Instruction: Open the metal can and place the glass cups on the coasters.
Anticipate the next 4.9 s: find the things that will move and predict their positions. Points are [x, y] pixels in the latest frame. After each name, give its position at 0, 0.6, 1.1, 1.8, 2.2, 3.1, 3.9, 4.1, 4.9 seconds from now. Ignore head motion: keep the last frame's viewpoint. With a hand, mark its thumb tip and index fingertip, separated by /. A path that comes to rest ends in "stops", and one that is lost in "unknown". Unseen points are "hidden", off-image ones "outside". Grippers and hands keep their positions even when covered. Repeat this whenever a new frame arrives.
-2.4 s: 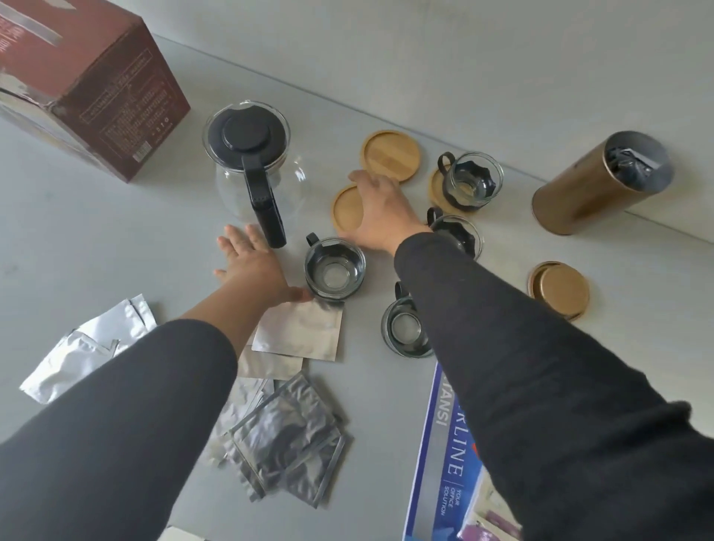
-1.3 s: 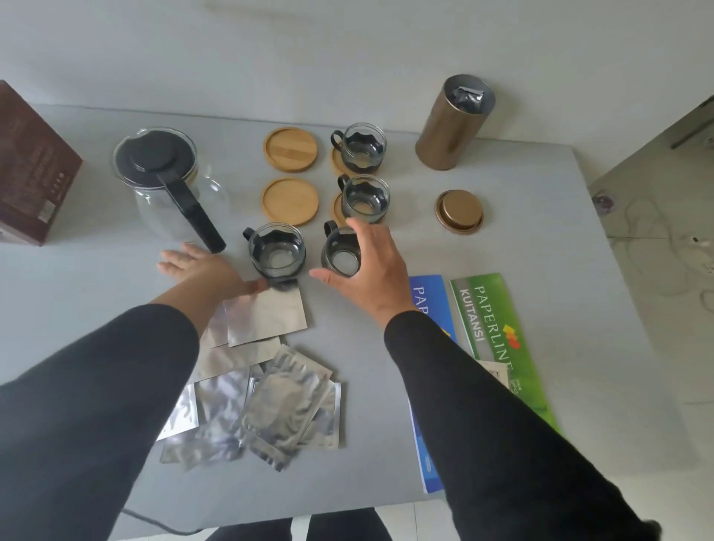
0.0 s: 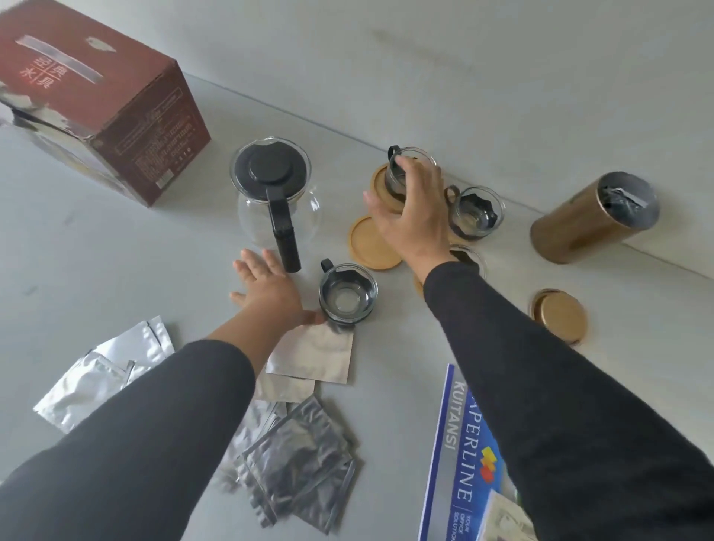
glass cup with black handle: [348, 296] [354, 282] [396, 232] stops
glass teapot with black lid: [276, 199] [276, 199] [276, 199] [276, 199] [276, 199] [276, 199] [331, 182] [318, 173] [325, 177]
red cardboard box: [95, 100] [95, 100] [95, 100] [95, 100] [95, 100] [95, 100] [95, 100] [95, 100] [60, 43]
left hand: [325, 321]/[263, 249] [324, 322]/[263, 248] [325, 322]/[264, 249] [324, 320]/[263, 247] [316, 311]/[270, 284] [243, 287]/[212, 247] [298, 236]/[280, 178] [265, 192]/[254, 145] [35, 41]/[15, 20]
right hand: [370, 191]/[399, 165] [332, 300]/[358, 250] [372, 251]/[401, 199] [368, 243]/[397, 191] [359, 274]/[391, 236] [266, 250]/[310, 221] [333, 215]/[361, 208] [325, 179]/[357, 151] [121, 107]/[130, 87]

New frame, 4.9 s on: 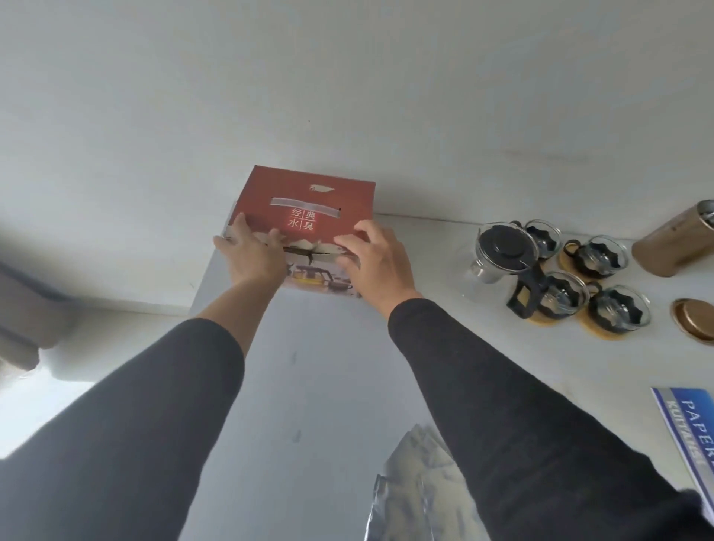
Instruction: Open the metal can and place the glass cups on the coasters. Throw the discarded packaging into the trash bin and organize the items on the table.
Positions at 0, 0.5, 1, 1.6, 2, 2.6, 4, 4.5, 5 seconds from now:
red cardboard box: [307, 226] [315, 213] [294, 191] stops
bunch of silver foil packets: [424, 491] [424, 491] [424, 491] [482, 449] [486, 446] [475, 438] [581, 446] outside outside
left hand: [270, 228]/[240, 215] [288, 221]/[255, 195] [343, 279]/[311, 251] [470, 489]/[397, 435] [533, 508]/[444, 433] [526, 535]/[451, 430] outside/[655, 504] outside outside
right hand: [343, 259]/[340, 241] [361, 230]/[346, 209] [436, 308]/[442, 263] [567, 495]/[611, 456] [536, 496]/[561, 455] [531, 436]/[537, 385] outside/[684, 526] outside outside

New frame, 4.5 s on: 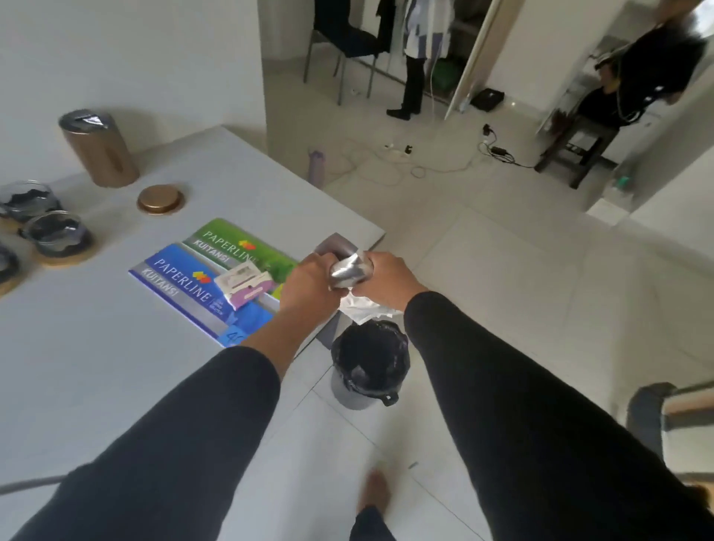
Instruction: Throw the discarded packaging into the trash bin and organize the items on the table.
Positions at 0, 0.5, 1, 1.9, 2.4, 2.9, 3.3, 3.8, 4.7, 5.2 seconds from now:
bunch of silver foil packets: [349, 281] [391, 315] [369, 367] [366, 375] stops
small white and purple box: [243, 283] [243, 283] [243, 283] [243, 283] [243, 283] [243, 283] [252, 282] [207, 286] [177, 314] [179, 311]
green Paperline receipt book: [248, 259] [248, 259] [248, 259] [248, 259] [248, 259] [248, 259] [248, 259] [259, 266] [235, 252] [226, 233]
left hand: [342, 287]/[337, 270] [396, 306]/[395, 302] [381, 340]/[376, 326] [372, 220]/[364, 208] [178, 267]/[163, 261] [243, 302]/[209, 272] [264, 283]/[232, 260] [197, 276]/[176, 283] [155, 312]/[167, 315] [155, 312]/[165, 311]
right hand: [357, 289]/[355, 280] [412, 309]/[410, 304] [385, 339]/[389, 326] [395, 233]/[390, 223] [258, 271]/[257, 259] [248, 288]/[250, 258] [263, 286]/[248, 235] [251, 288]/[235, 232] [222, 260]/[245, 237] [211, 252]/[232, 217]

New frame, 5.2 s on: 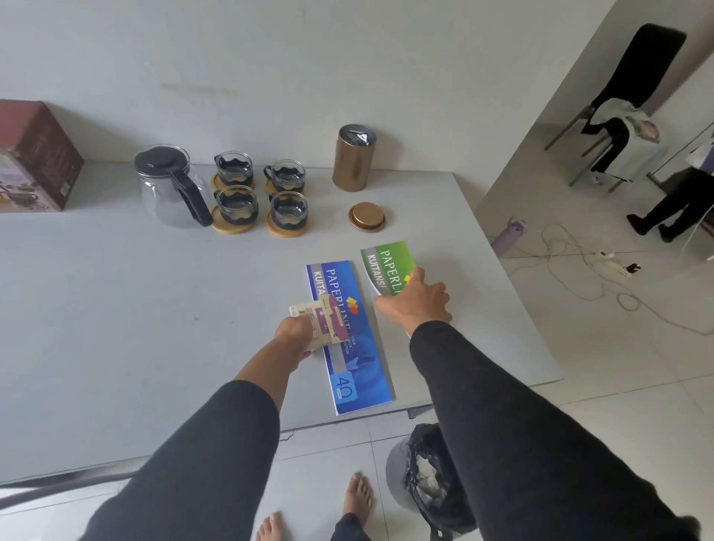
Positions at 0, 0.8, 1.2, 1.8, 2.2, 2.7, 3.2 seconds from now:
small white and purple box: [320, 323] [335, 331] [350, 334] [410, 238] [405, 215] [401, 204] [398, 201]
green Paperline receipt book: [399, 288] [352, 346] [352, 348] [421, 253] [418, 227] [409, 216] [408, 215]
blue Paperline receipt book: [349, 337] [349, 337] [323, 374] [408, 276] [411, 249] hidden hidden
left hand: [305, 316]/[311, 320] [319, 314]/[318, 328] [342, 325]/[341, 330] [412, 224]/[400, 225] [406, 199]/[394, 203] [398, 191]/[392, 194] [395, 191]/[387, 186]
right hand: [378, 299]/[413, 276] [375, 327]/[377, 332] [351, 327]/[368, 339] [425, 225]/[434, 231] [422, 202]/[425, 210] [413, 193]/[415, 195] [415, 195]/[414, 185]

